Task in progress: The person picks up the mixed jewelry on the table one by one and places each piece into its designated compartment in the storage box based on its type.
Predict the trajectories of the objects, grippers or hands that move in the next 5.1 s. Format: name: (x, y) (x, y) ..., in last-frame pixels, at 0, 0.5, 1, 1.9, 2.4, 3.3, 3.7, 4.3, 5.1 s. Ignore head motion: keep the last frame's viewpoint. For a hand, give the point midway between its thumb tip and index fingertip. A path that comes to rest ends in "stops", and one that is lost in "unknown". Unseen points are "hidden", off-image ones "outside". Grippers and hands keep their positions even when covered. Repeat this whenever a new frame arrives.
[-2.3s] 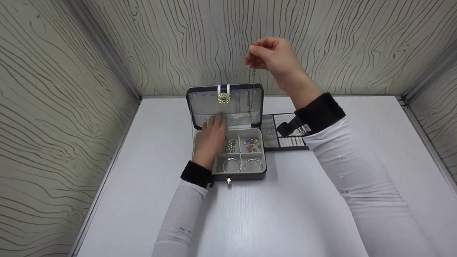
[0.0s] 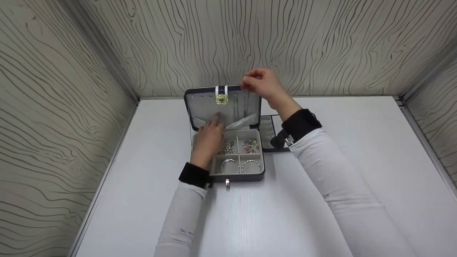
jewelry tray insert with compartments: (275, 131) (275, 131) (275, 131) (275, 131) (275, 131) (275, 131) (275, 131) (275, 131) (291, 132)
left hand: (229, 136) (229, 137) (229, 137) (229, 137) (229, 138) (228, 133) (227, 134) (218, 144) (230, 156)
right hand: (250, 85) (249, 99) (246, 102) (254, 98) (253, 106) (254, 113) (264, 114) (308, 129) (327, 145)

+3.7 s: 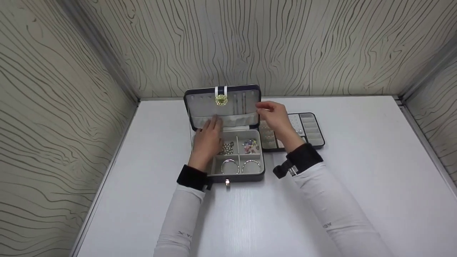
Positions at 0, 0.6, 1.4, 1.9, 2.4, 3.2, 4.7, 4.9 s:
jewelry tray insert with compartments: (294, 129) (294, 129) (289, 132) (291, 134) (296, 141) (303, 144) (289, 143) (287, 143)
left hand: (227, 135) (218, 144) (230, 157) (238, 165) (240, 167) (252, 163) (254, 153) (252, 153)
right hand: (263, 114) (308, 129) (327, 145) (329, 148) (334, 159) (342, 165) (330, 163) (326, 163)

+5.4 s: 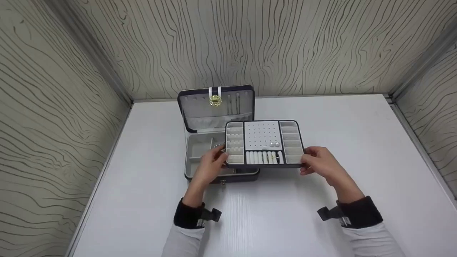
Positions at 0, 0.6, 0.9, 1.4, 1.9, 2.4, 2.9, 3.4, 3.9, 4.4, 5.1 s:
jewelry tray insert with compartments: (264, 143) (237, 143) (227, 145) (223, 149) (222, 150) stops
left hand: (232, 155) (207, 158) (197, 162) (196, 166) (195, 166) (195, 168) stops
right hand: (305, 162) (278, 163) (266, 164) (260, 168) (258, 167) (259, 170) (258, 168) (262, 163) stops

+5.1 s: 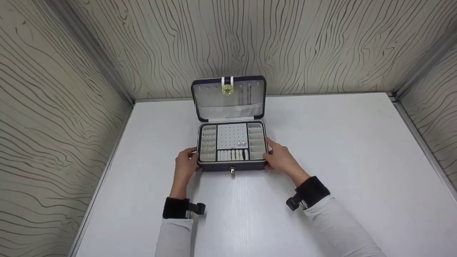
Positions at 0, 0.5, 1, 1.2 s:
right hand: (272, 152) (272, 139) (268, 106) (266, 99)

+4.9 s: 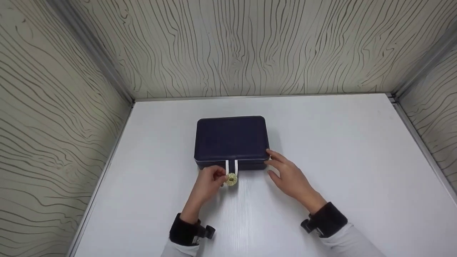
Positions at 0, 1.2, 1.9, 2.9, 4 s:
left hand: (232, 182) (229, 180) (205, 156) stops
right hand: (272, 173) (242, 183) (241, 181) (243, 180) (244, 179)

